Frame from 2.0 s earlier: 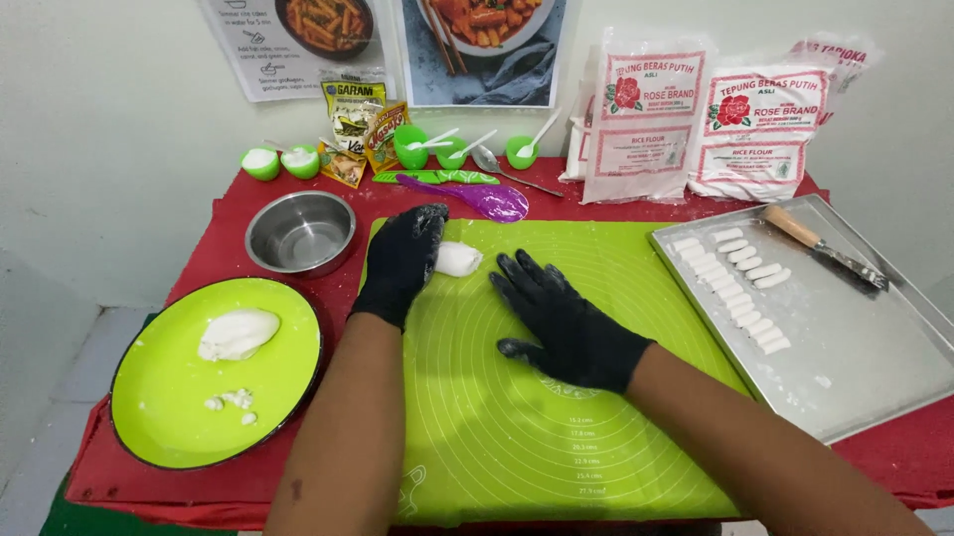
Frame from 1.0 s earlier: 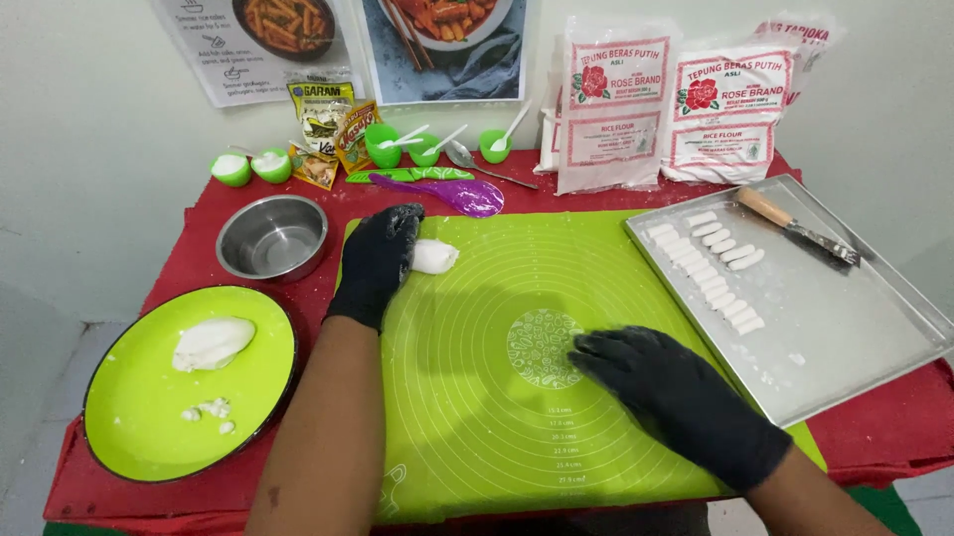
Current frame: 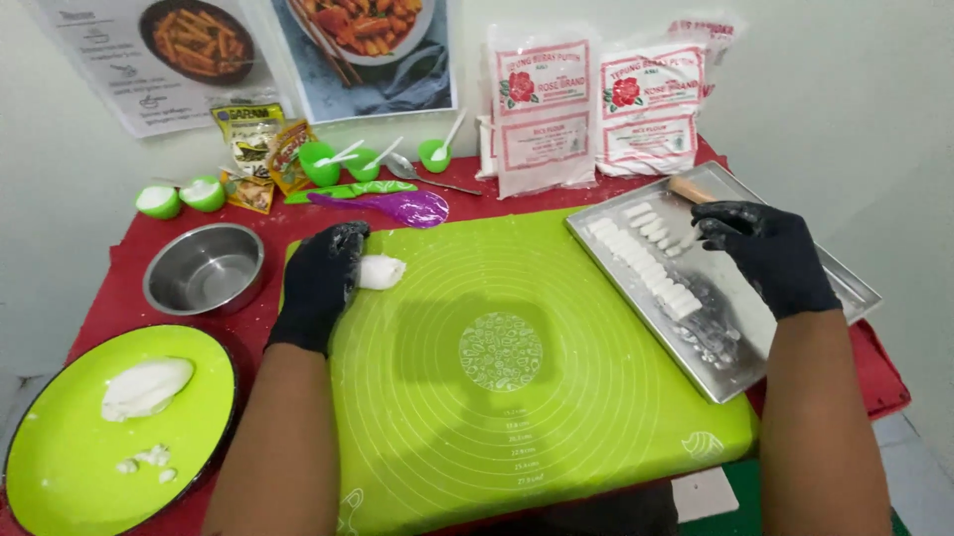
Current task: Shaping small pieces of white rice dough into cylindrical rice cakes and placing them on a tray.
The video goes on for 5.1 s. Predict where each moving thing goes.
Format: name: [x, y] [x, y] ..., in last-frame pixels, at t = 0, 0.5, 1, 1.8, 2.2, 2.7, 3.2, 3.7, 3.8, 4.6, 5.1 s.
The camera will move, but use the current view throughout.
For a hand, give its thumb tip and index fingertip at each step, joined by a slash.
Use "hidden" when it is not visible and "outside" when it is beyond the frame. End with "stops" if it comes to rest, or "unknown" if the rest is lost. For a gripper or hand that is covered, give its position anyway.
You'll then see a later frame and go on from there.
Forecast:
right hand: [706, 239]/[701, 212] [700, 253]/[693, 232] [701, 259]/[695, 240] [723, 258]/[705, 235] [705, 262]/[702, 245] [705, 246]/[706, 233] [480, 290]/[472, 265] [384, 288]/[380, 257] [386, 283]/[381, 264] [389, 278]/[383, 255] [392, 275]/[388, 268]

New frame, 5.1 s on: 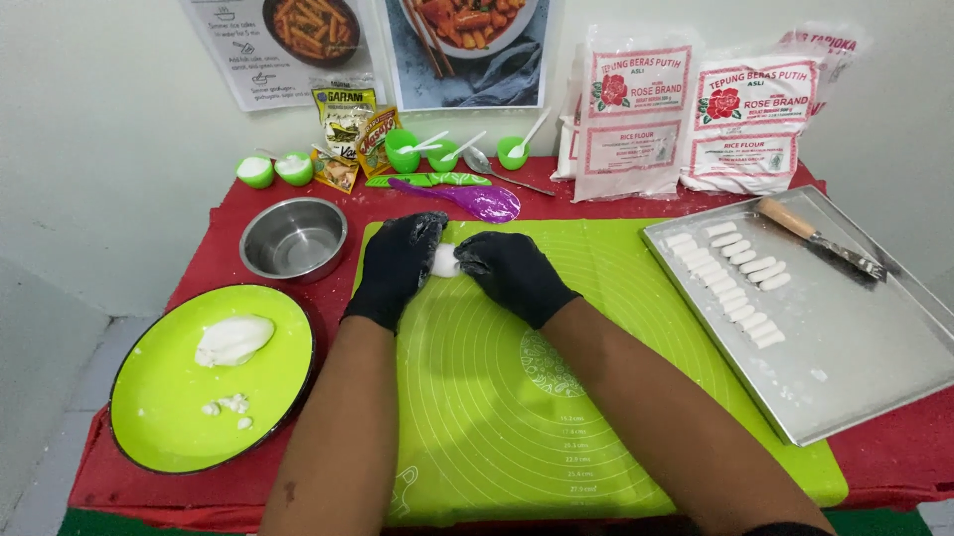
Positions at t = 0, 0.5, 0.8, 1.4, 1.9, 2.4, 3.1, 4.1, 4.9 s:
right hand: [464, 264]/[460, 257] [476, 249]/[471, 240] [468, 262]/[461, 239] [464, 266]/[463, 248] [467, 264]/[468, 253] [472, 262]/[475, 254] [490, 256]/[485, 236] [485, 273]/[485, 270] [480, 282]/[481, 272]

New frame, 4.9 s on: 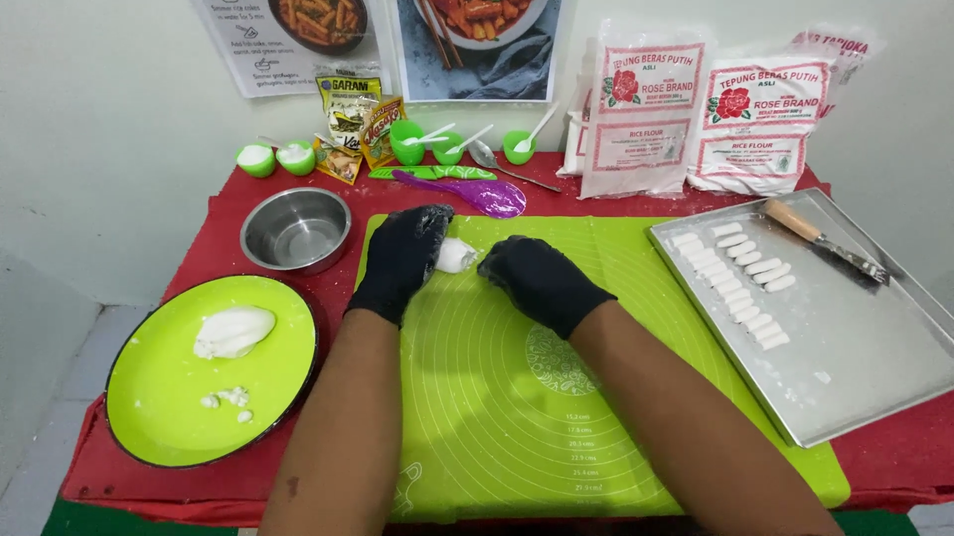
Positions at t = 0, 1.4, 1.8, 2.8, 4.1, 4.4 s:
small white rice dough piece: hidden [461, 319] [454, 333] [437, 372] hidden [488, 357]
right hand: [485, 277]/[486, 268] [459, 326]/[464, 318] [431, 346]/[418, 341] [432, 384]/[435, 371] [503, 309]/[513, 298] [484, 361]/[488, 344]

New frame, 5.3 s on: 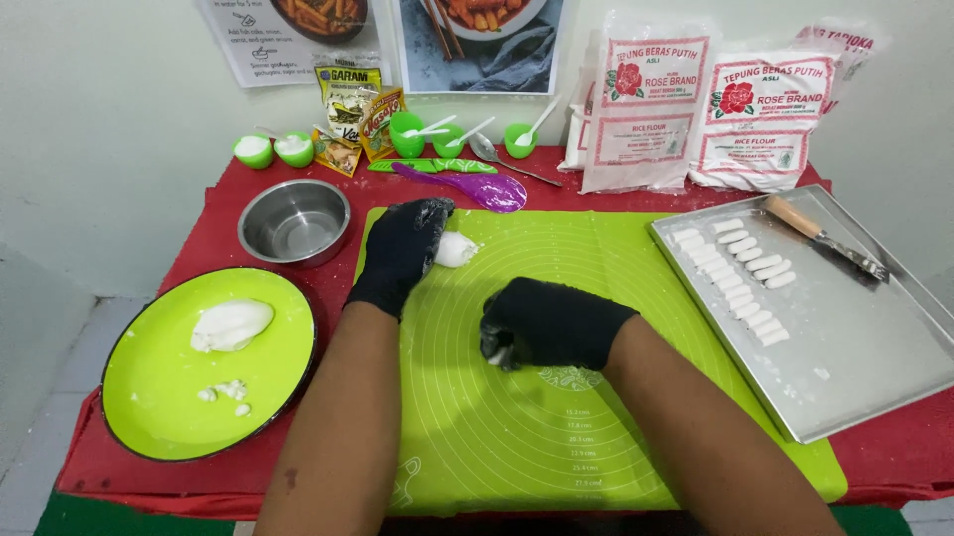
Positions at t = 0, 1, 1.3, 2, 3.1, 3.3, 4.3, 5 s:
small white rice dough piece: [496, 356] hidden hidden hidden [530, 284] [531, 267] [530, 296] [543, 298]
right hand: [499, 369]/[495, 352] [560, 268]/[562, 271] [560, 271]/[561, 263] [529, 258]/[522, 249] [526, 290]/[518, 279] [529, 276]/[519, 263] [509, 308]/[513, 292] [526, 304]/[537, 301]

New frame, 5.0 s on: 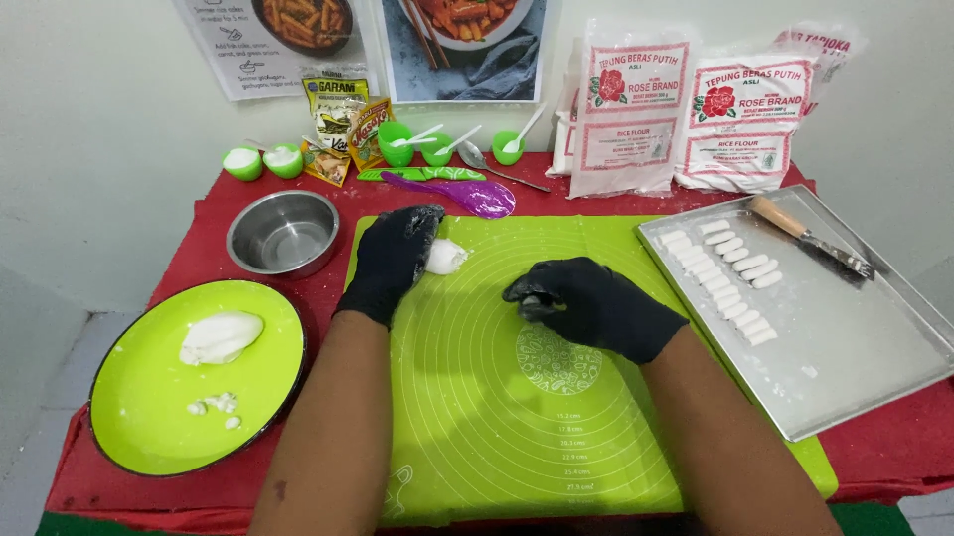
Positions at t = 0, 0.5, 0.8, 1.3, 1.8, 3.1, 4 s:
right hand: [514, 309]/[525, 306] [517, 324]/[512, 313] [518, 299]/[515, 278] [506, 310]/[508, 298] [511, 305]/[504, 295] [517, 320]/[520, 315] [562, 412]/[542, 375]

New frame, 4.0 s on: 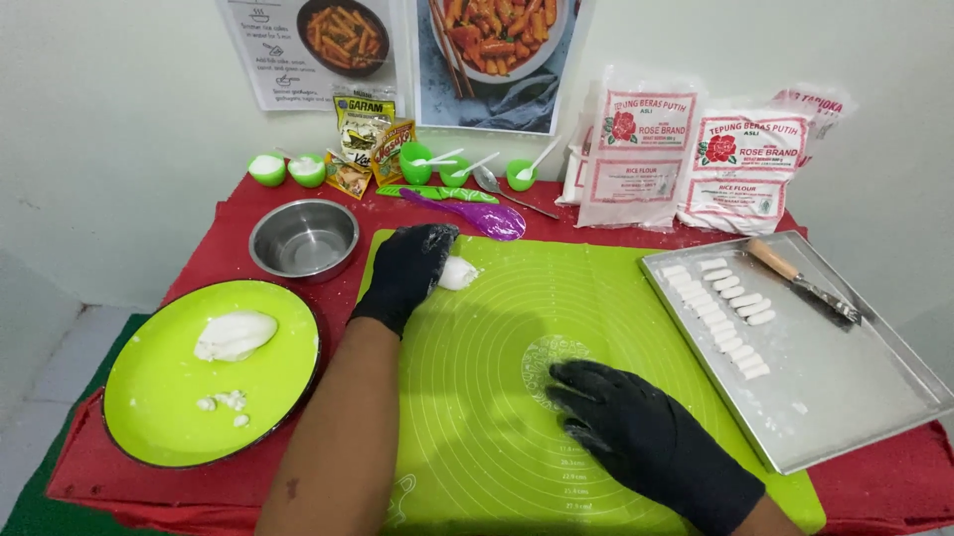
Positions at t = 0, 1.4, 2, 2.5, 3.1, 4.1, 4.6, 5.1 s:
small white rice dough piece: hidden [529, 314] [538, 290] [534, 294] [521, 319] [546, 294] [531, 310] [533, 304]
left hand: [445, 242]/[453, 234] [539, 275]/[525, 259] [540, 302]/[529, 278] [546, 299]/[538, 284] [503, 321]/[509, 309] [549, 301]/[542, 274] [514, 306]/[525, 291] [536, 307]/[539, 279]
right hand: [567, 430]/[549, 393] [514, 333]/[522, 302] [529, 301]/[543, 279] [529, 297]/[534, 286] [515, 338]/[510, 317] [531, 307]/[545, 281] [519, 317]/[522, 299] [522, 313]/[532, 301]

